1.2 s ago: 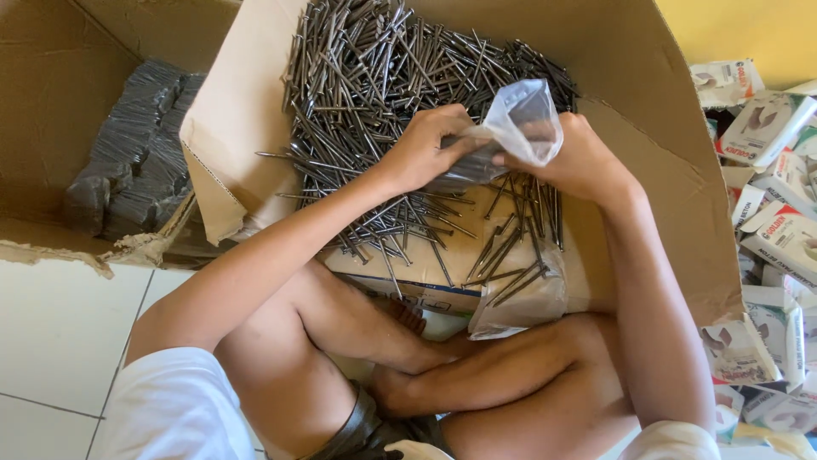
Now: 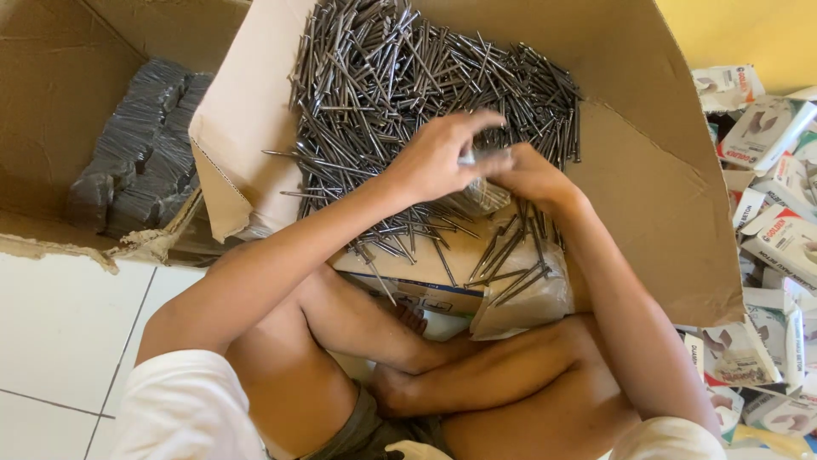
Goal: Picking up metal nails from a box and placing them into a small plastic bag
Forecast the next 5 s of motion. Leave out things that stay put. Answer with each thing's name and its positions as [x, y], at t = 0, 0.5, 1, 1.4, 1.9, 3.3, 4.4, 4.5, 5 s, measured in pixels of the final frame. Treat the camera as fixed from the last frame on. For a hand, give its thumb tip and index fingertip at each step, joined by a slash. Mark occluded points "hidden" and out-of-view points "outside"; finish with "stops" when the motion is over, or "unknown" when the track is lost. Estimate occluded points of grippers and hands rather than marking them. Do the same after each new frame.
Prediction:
small clear plastic bag of nails: [481, 188] [471, 190] [475, 169] [462, 134] [461, 166] [101, 149] [194, 85] [208, 96] [229, 96]
left hand: [511, 163]/[504, 129] [445, 223]/[457, 177] [460, 189]/[460, 166] [472, 148]/[457, 113] [462, 148]/[450, 149] [10, 111]/[85, 132] [167, 49]/[177, 66] [182, 58]/[187, 75] [208, 64]/[218, 81]
right hand: [471, 169]/[470, 172] [472, 182]/[478, 175] [497, 116]/[475, 155] [474, 122]/[482, 102] [487, 136]/[472, 152] [124, 129]/[180, 102] [207, 55]/[231, 83] [221, 71]/[240, 93] [241, 85]/[258, 101]

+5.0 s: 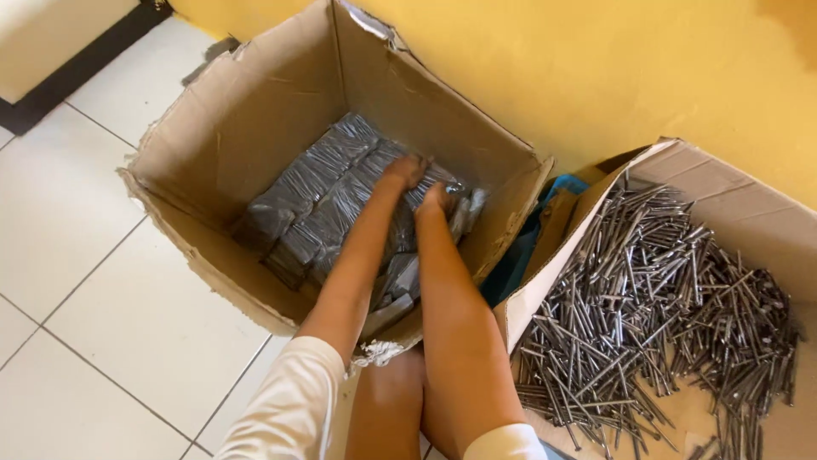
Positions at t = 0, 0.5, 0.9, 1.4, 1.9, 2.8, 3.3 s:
small clear plastic bag of nails: [429, 185] [438, 185] [438, 185] [438, 185] [440, 187] [431, 207] [435, 202]
left hand: [427, 156]/[420, 165] [431, 170]/[425, 174] [432, 172]/[427, 171] [435, 179]/[428, 168] [434, 183]/[425, 169] [419, 182]/[414, 176] [392, 193]/[389, 182]
right hand: [444, 180]/[443, 191] [451, 185]/[457, 191] [442, 190]/[452, 191] [440, 190]/[453, 196] [443, 182]/[442, 189] [415, 183]/[420, 192] [413, 171]/[409, 175]

